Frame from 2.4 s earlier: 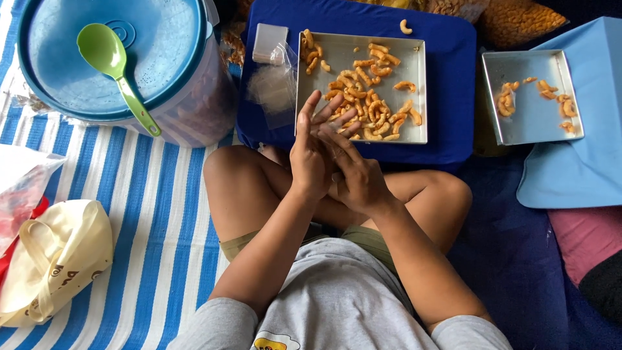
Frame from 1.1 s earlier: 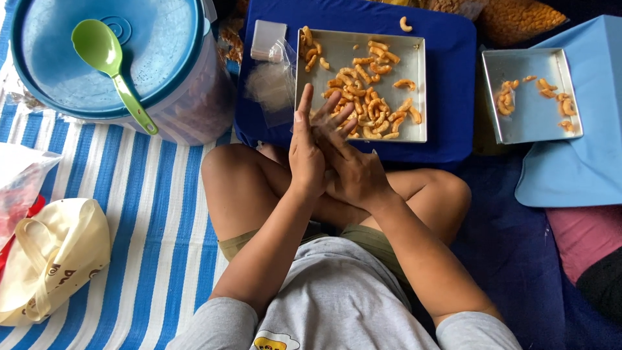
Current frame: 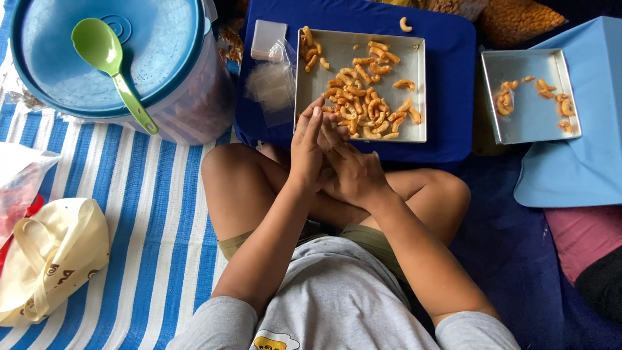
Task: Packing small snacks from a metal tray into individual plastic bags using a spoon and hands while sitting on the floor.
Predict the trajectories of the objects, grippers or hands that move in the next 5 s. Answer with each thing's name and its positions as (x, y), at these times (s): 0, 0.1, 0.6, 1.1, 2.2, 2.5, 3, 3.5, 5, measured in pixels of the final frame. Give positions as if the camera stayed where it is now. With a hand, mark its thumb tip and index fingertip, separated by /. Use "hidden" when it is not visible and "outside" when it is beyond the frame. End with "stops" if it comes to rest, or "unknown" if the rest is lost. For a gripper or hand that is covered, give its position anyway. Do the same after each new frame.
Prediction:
small metal spoon: hidden hidden (327, 221) (305, 256) (431, 78) (388, 101) (379, 121) (371, 107) (361, 129)
small clear plastic bag: (328, 128) (329, 128) (297, 139) (286, 141) (274, 152) (279, 151) (280, 151) (278, 150) (290, 123)
left hand: (314, 113)/(319, 100) (314, 111)/(323, 96) (276, 112)/(289, 103) (265, 111)/(276, 104) (261, 128)/(270, 122) (268, 129)/(276, 124) (271, 127)/(281, 123) (266, 125)/(277, 121) (259, 102)/(280, 96)
right hand: (327, 167)/(313, 131) (323, 171)/(308, 138) (291, 267)/(281, 255) (349, 283)/(331, 280) (448, 58)/(439, 64) (400, 94)/(393, 101) (388, 123)/(385, 116) (384, 113)/(379, 106) (377, 123)/(366, 122)

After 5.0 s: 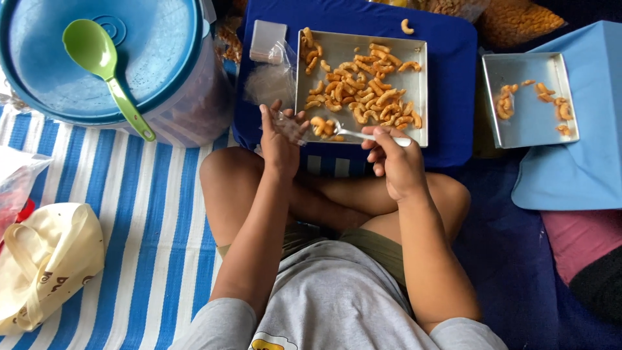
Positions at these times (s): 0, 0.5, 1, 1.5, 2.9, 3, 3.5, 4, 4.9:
small metal spoon: (362, 135) (355, 143) (380, 122) (375, 131) (362, 115) (369, 116) (335, 131) (332, 128) (352, 118)
small clear plastic bag: (289, 128) (310, 128) (337, 120) (348, 134) (307, 126) (292, 125) (282, 137) (277, 134) (316, 127)
left hand: (258, 107)/(279, 100) (280, 111)/(299, 100) (320, 124)/(320, 111) (322, 121)/(336, 129) (288, 114)/(306, 119) (270, 115)/(290, 118) (261, 125)/(279, 126) (254, 123)/(275, 124) (294, 114)/(315, 121)
right hand: (378, 129)/(366, 128) (369, 136)/(357, 138) (397, 115)/(390, 112) (377, 128)/(380, 131) (385, 119)/(377, 115) (391, 118)/(382, 115) (355, 129)/(347, 129) (351, 121)/(343, 123) (365, 104)/(360, 112)

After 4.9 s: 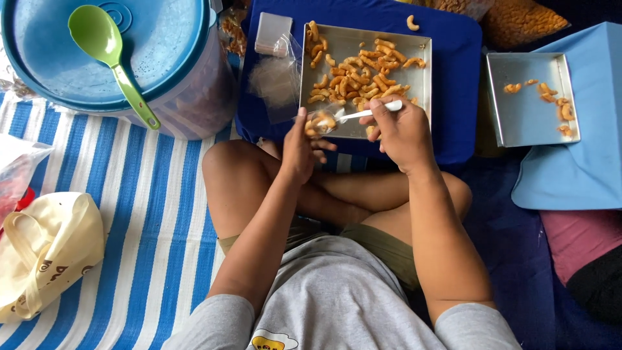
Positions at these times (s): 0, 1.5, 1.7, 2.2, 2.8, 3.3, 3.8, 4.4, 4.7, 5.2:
small metal spoon: (360, 114) (376, 109) (359, 106) (362, 109) (351, 79) (359, 106) (367, 118) (381, 103) (393, 99) (368, 110)
small clear plastic bag: (321, 122) (286, 120) (274, 122) (275, 124) (278, 125) (279, 125) (283, 125) (337, 124) stops
left hand: (300, 109)/(320, 117) (259, 113)/(281, 110) (249, 116)/(271, 113) (250, 118)/(271, 116) (254, 119)/(276, 116) (254, 119)/(275, 115) (258, 116)/(279, 115) (312, 112)/(326, 118) (314, 113)/(338, 110) (319, 114)/(329, 114)
right hand: (373, 100)/(367, 108) (396, 104)/(391, 106) (374, 107)/(367, 107) (380, 102)/(371, 107) (369, 80)/(361, 78) (377, 95)/(370, 102) (389, 106)/(379, 113) (401, 83)/(393, 97) (419, 84)/(411, 95) (389, 100)/(382, 105)

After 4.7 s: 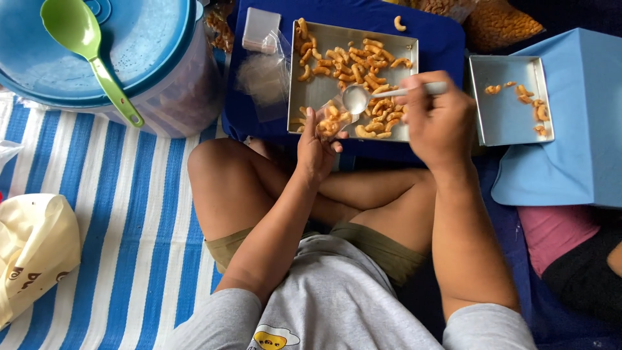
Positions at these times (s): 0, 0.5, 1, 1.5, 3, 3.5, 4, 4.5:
small metal spoon: (389, 94) (363, 105) (353, 81) (337, 95) (413, 122) (393, 111) (416, 106) (375, 110)
small clear plastic bag: (330, 119) (329, 122) (266, 124) (268, 125) (276, 127) stops
left hand: (308, 109)/(331, 107) (313, 110)/(322, 110) (262, 118)/(262, 114) (264, 118)/(264, 118) (267, 120)/(270, 116) (267, 120)/(271, 116) stops
right hand: (415, 80)/(407, 90) (384, 96)/(377, 100) (373, 82)/(367, 82) (349, 104)/(342, 95) (432, 138)/(428, 131) (416, 130)/(409, 121) (433, 115)/(427, 107) (397, 106)/(384, 108)

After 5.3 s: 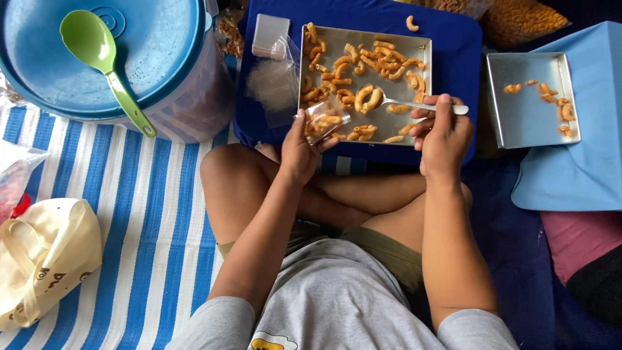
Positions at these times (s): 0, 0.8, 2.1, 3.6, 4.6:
small metal spoon: (406, 104) (381, 114) (418, 115) (388, 114) (362, 127)
small clear plastic bag: (324, 121) (338, 116) (342, 114) (344, 107) (345, 115)
left hand: (298, 108)/(316, 113) (316, 110)/(337, 101) (329, 107)/(339, 94) (324, 107)/(338, 92) (330, 109)/(339, 98)
right hand: (448, 95)/(427, 102) (407, 125)/(396, 119) (457, 110)/(441, 115) (400, 146)/(396, 129) (370, 166)/(366, 150)

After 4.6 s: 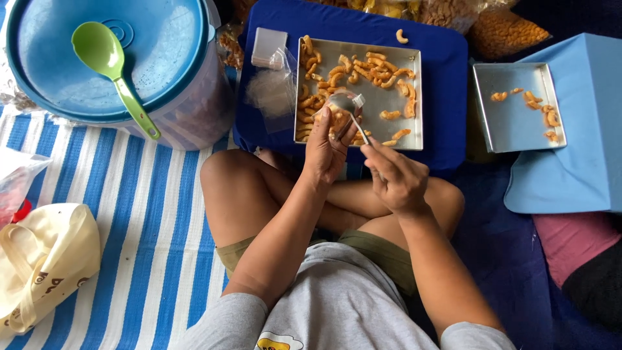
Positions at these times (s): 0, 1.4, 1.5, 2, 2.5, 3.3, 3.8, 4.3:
small metal spoon: (357, 123) (357, 130) (377, 127) (408, 177) (429, 172) (524, 168) (512, 180) (488, 204)
small clear plastic bag: (340, 115) (331, 115) (328, 111) (344, 130) (379, 124) (514, 135) (507, 141) (507, 141)
small clear plastic bag: (279, 120) (279, 120) (279, 120) (279, 120) (279, 120) (279, 120) (279, 120) (273, 140)
left hand: (325, 108)/(334, 98) (319, 111)/(325, 105) (319, 111)/(325, 105) (331, 119)/(341, 121) (351, 124)/(362, 120) (334, 293)/(334, 313) (308, 245)/(324, 234) (270, 159)/(268, 140)
right hand: (365, 161)/(361, 146) (370, 156)/(367, 145) (389, 149)/(381, 144) (360, 128)/(368, 124) (397, 122)/(394, 123) (529, 139)/(517, 145) (522, 163)/(510, 160) (486, 194)/(477, 193)

